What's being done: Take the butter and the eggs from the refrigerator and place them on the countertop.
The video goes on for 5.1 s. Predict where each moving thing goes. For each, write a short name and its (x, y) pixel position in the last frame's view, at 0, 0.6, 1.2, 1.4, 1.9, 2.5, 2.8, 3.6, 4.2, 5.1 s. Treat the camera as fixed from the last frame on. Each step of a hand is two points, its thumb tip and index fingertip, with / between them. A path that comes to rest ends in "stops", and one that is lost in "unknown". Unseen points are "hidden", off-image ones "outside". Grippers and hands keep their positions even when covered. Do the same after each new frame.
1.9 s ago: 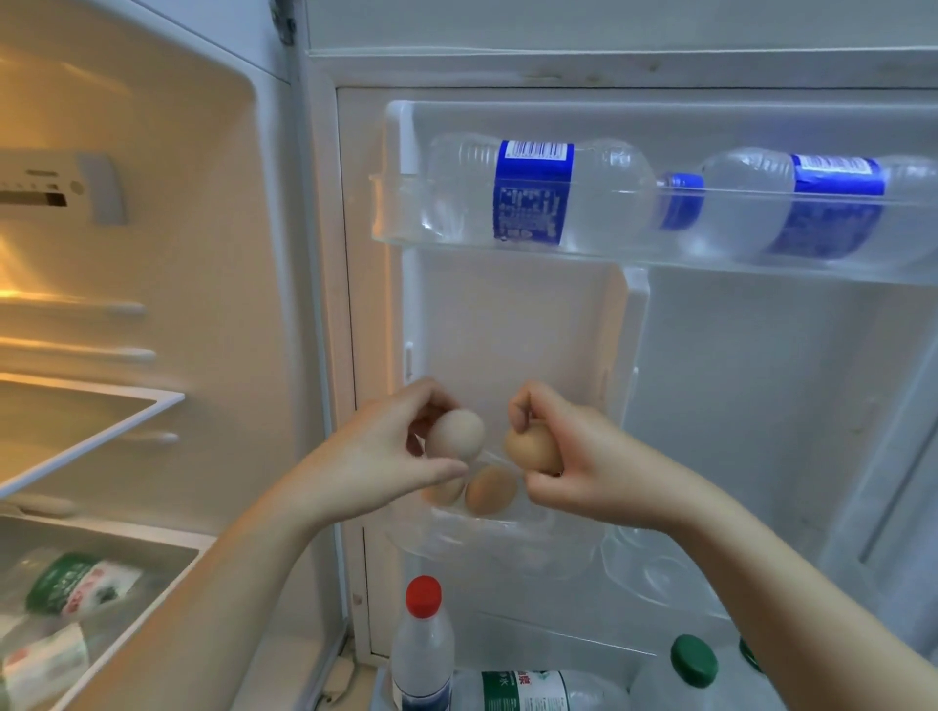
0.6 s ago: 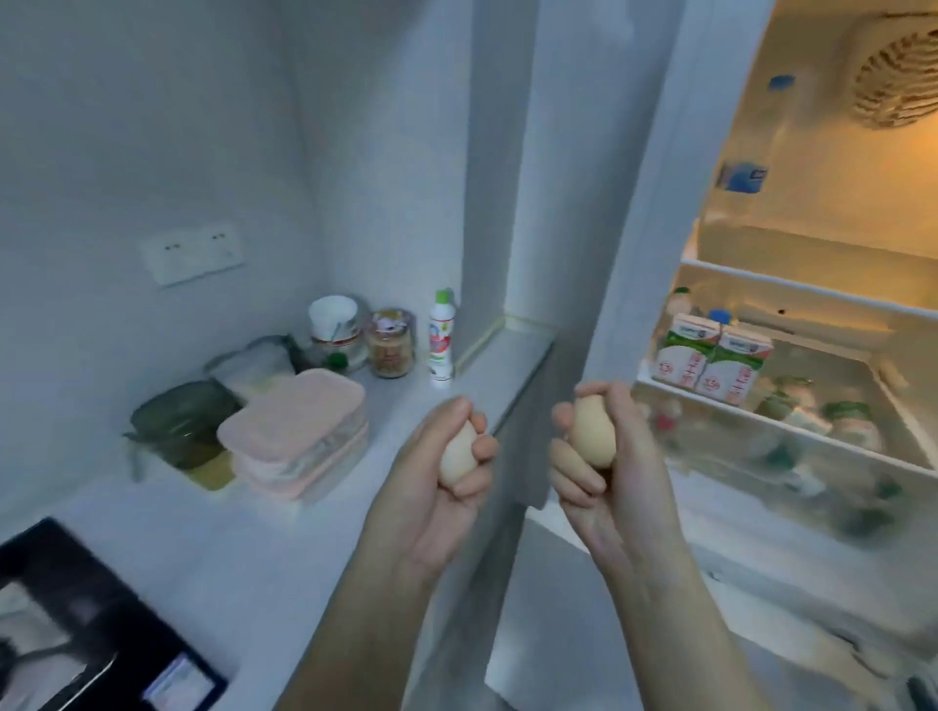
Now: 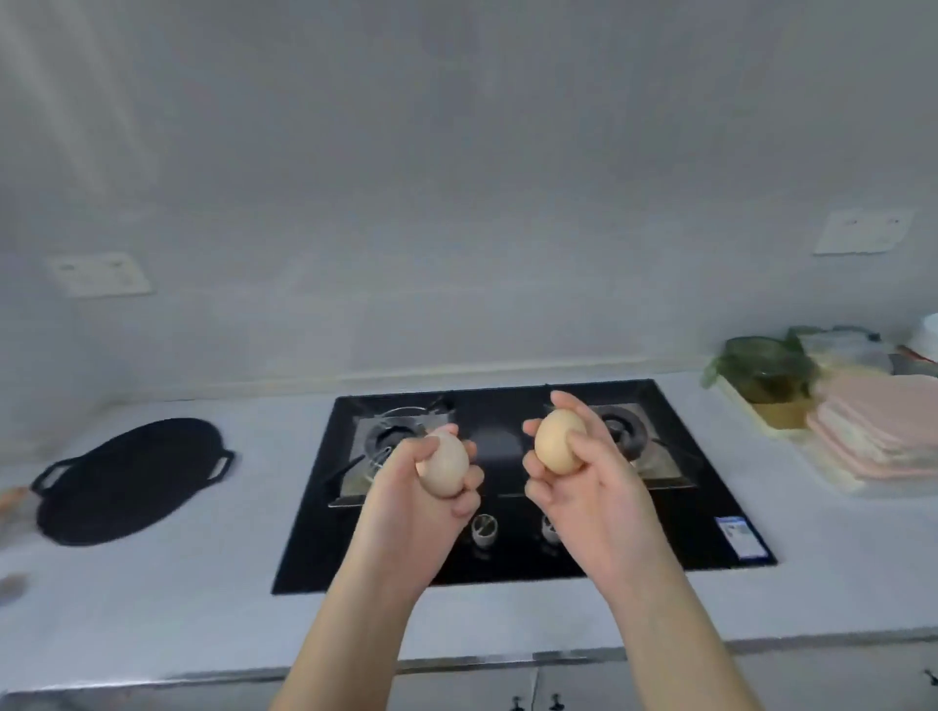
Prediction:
pale cream egg: (443, 463) outside outside outside outside outside outside hidden hidden hidden
light brown egg: (560, 441) (107, 485) outside outside outside outside outside hidden hidden hidden
left hand: (448, 444)/(458, 431) outside outside outside outside outside (96, 528)/(90, 517) (755, 472)/(759, 456) outside unknown
right hand: (558, 438)/(544, 395) (88, 507)/(75, 465) outside outside outside (44, 548)/(43, 517) (150, 518)/(150, 488) (857, 489)/(852, 471) unknown

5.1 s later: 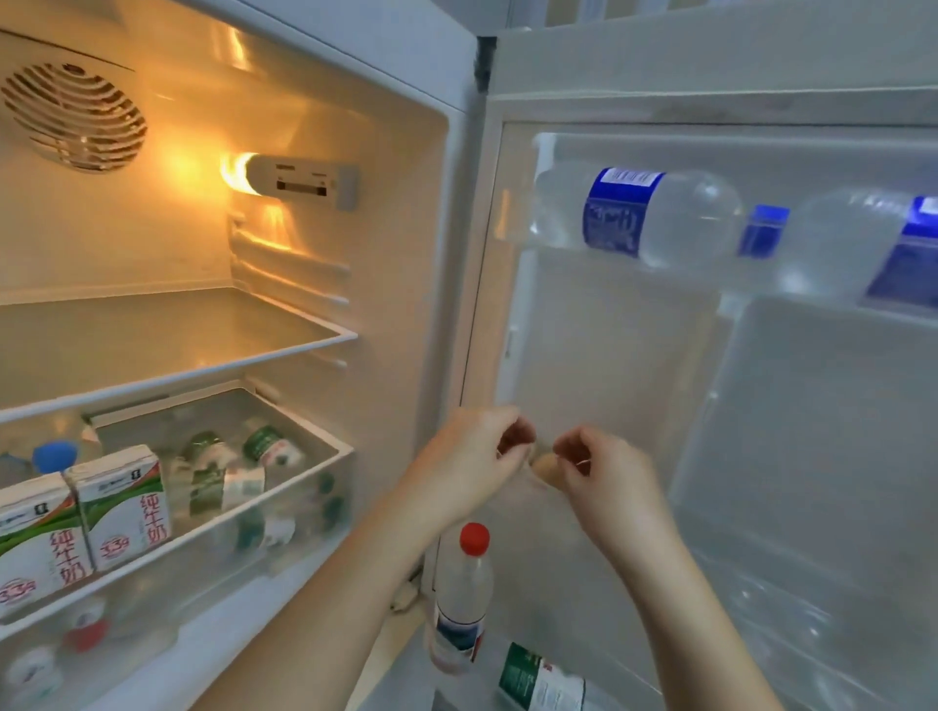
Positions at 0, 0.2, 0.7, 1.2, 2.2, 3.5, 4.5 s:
tan egg: hidden hidden (526, 450) (523, 442) (518, 425) hidden hidden
darker brown egg: (550, 468) (550, 468) (546, 473) (546, 471) (571, 444) outside hidden
left hand: (526, 442)/(535, 439) (536, 446)/(535, 460) (524, 437)/(518, 426) (525, 448)/(524, 443) (527, 427)/(525, 416) unknown
right hand: (556, 461)/(551, 458) (572, 470)/(559, 450) (555, 473)/(530, 449) (550, 477)/(539, 446) (576, 457)/(563, 430) outside unknown

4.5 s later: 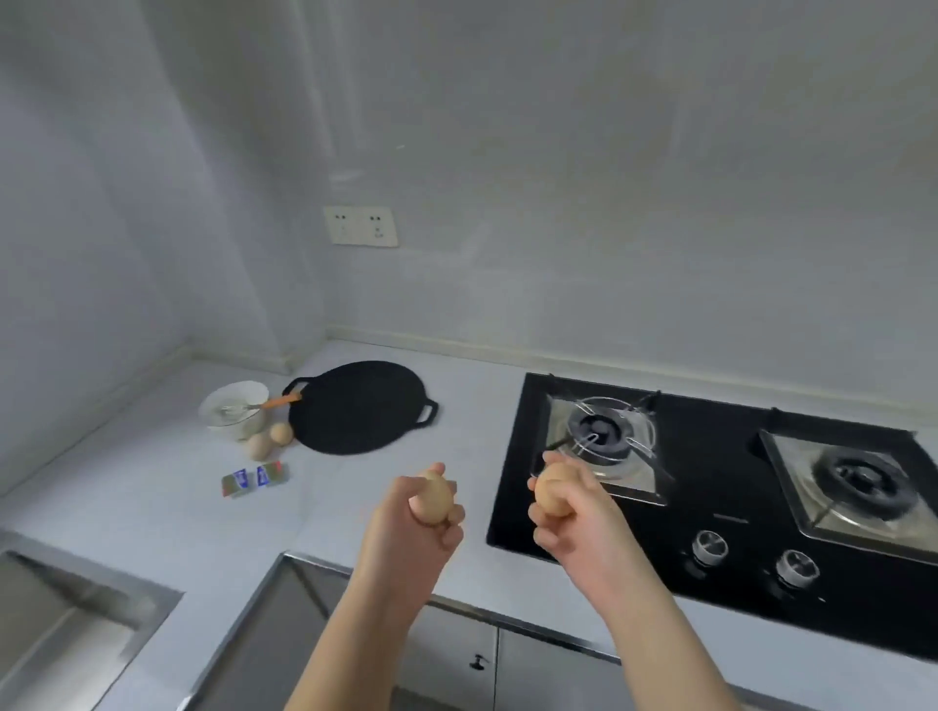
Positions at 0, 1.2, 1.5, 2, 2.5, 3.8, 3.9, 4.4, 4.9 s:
tan egg: (431, 498) (175, 476) (186, 477) (196, 471) stops
darker brown egg: (557, 490) (208, 467) (212, 469) (218, 462) stops
left hand: (433, 488)/(450, 472) (169, 469)/(176, 467) (186, 476)/(186, 466) (198, 478)/(183, 459) (197, 467)/(184, 448) unknown
right hand: (537, 492)/(536, 456) (187, 470)/(201, 448) (193, 471)/(206, 449) (201, 467)/(210, 445) (227, 443)/(229, 424) unknown

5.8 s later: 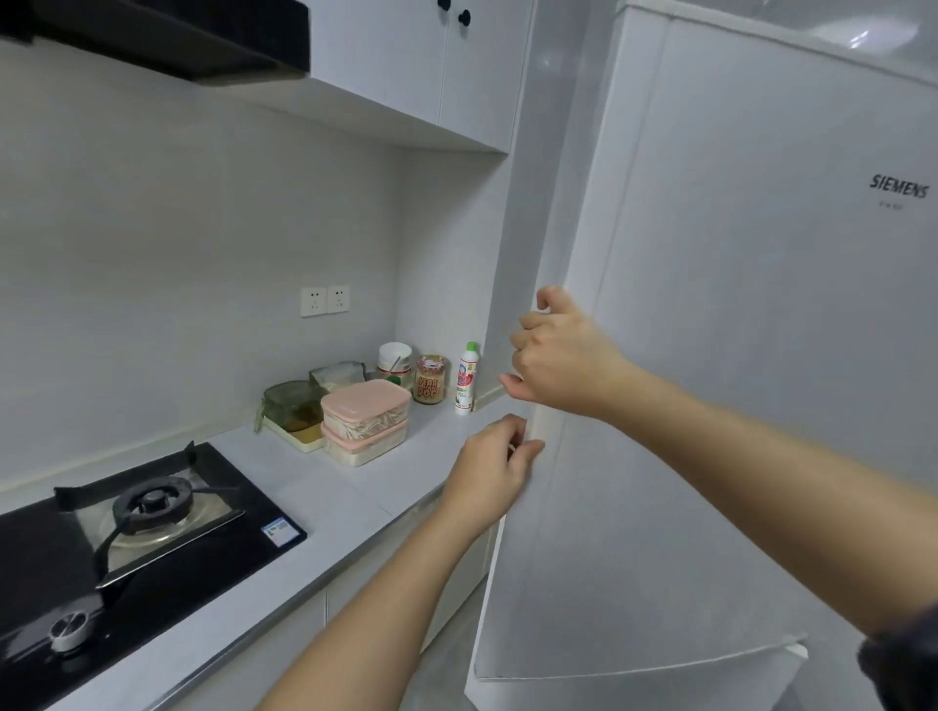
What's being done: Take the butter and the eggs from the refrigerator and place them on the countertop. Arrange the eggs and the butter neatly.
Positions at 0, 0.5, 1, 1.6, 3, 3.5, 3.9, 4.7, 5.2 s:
white refrigerator door: (718, 374) (694, 344) (678, 338) (677, 332) hidden hidden hidden hidden hidden
left hand: (536, 439)/(521, 449) (510, 370)/(506, 377) (529, 342)/(531, 350) (538, 338)/(543, 340) unknown
right hand: (502, 352)/(545, 356) (510, 322)/(533, 323) (515, 299)/(535, 300) (532, 294)/(549, 299) outside unknown

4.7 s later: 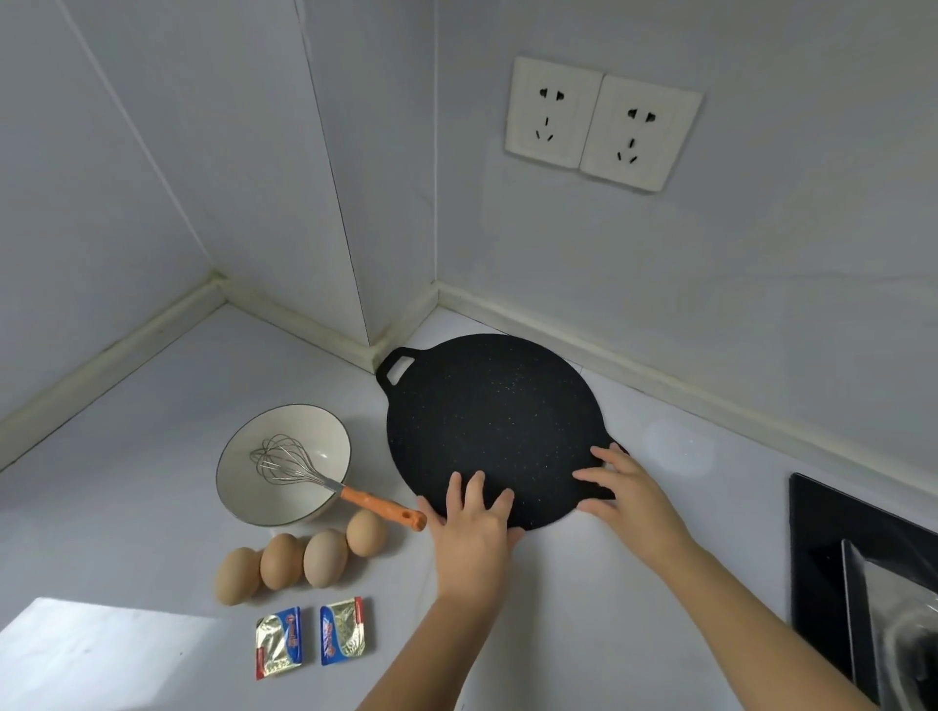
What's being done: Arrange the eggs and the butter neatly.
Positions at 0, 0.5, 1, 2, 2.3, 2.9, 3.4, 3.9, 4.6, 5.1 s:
pale cream egg: (325, 557) (325, 557) (325, 557) (325, 557) (325, 557) (325, 557) (325, 557) (325, 557) (330, 563) (346, 556)
light brown egg: (366, 534) (366, 534) (365, 536) (674, 577) (768, 504) (779, 461) stops
tan egg: (239, 575) (239, 575) (243, 577) (595, 582) (715, 493) (753, 452) (757, 446) (748, 444) stops
left hand: (515, 584)/(503, 536) (385, 617)/(378, 590) (247, 603)/(236, 535) (603, 600)/(608, 541) (711, 505)/(718, 463) (748, 462)/(751, 436) (749, 461)/(751, 429) (678, 516)/(670, 481) (275, 611)/(263, 560) (290, 585)/(289, 549)
right hand: (581, 502)/(573, 471) (460, 575)/(452, 521) (359, 559)/(345, 511) (667, 602)/(659, 551) (766, 514)/(767, 476) (785, 468)/(783, 453) (785, 471)/(789, 447) (725, 523)/(724, 474) (334, 598)/(333, 535) (336, 580)/(338, 523)

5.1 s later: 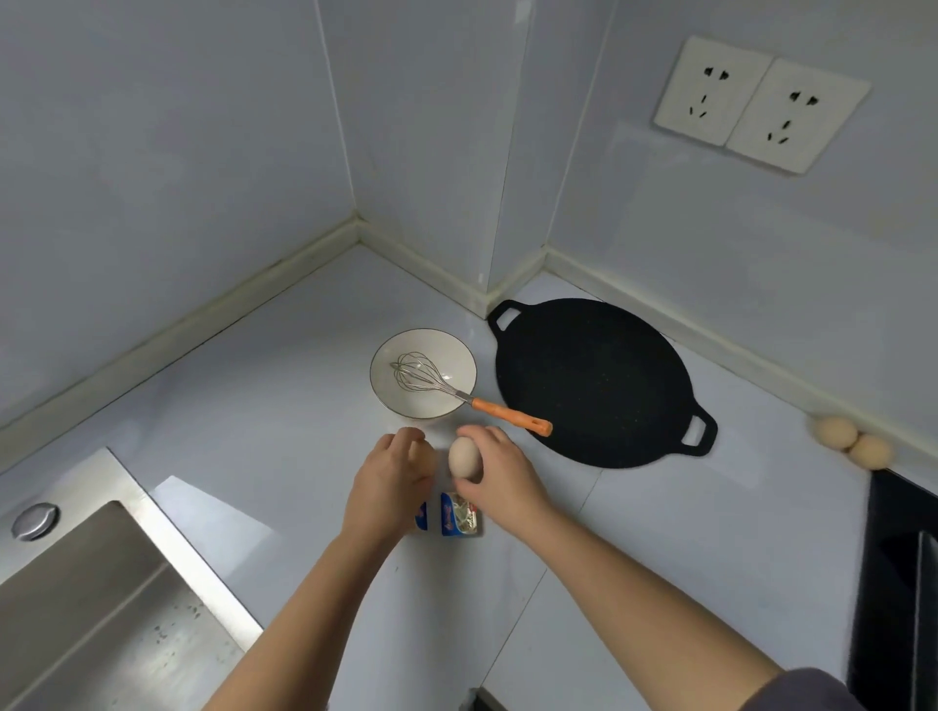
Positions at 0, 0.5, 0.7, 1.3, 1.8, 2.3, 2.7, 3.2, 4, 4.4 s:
pale cream egg: (465, 457) (669, 506) (738, 486) (799, 432) (801, 424) (802, 415) (812, 415) stops
darker brown egg: (421, 456) (614, 499) (686, 476) (751, 425) (771, 411) (777, 401) stops
left hand: (421, 470)/(421, 442) (629, 510)/(631, 465) (698, 491)/(705, 447) (760, 429)/(766, 395) (773, 423)/(776, 398) (772, 411)/(772, 392) (776, 420)/(780, 376) (678, 474)/(675, 444) (422, 536)/(412, 509) (426, 539)/(420, 517)
right hand: (457, 474)/(460, 431) (662, 523)/(668, 474) (734, 502)/(740, 459) (795, 439)/(806, 414) (796, 439)/(808, 419) (795, 435)/(815, 420) (797, 431)/(818, 406) (709, 490)/(710, 453) (459, 535)/(455, 491) (467, 523)/(461, 488)

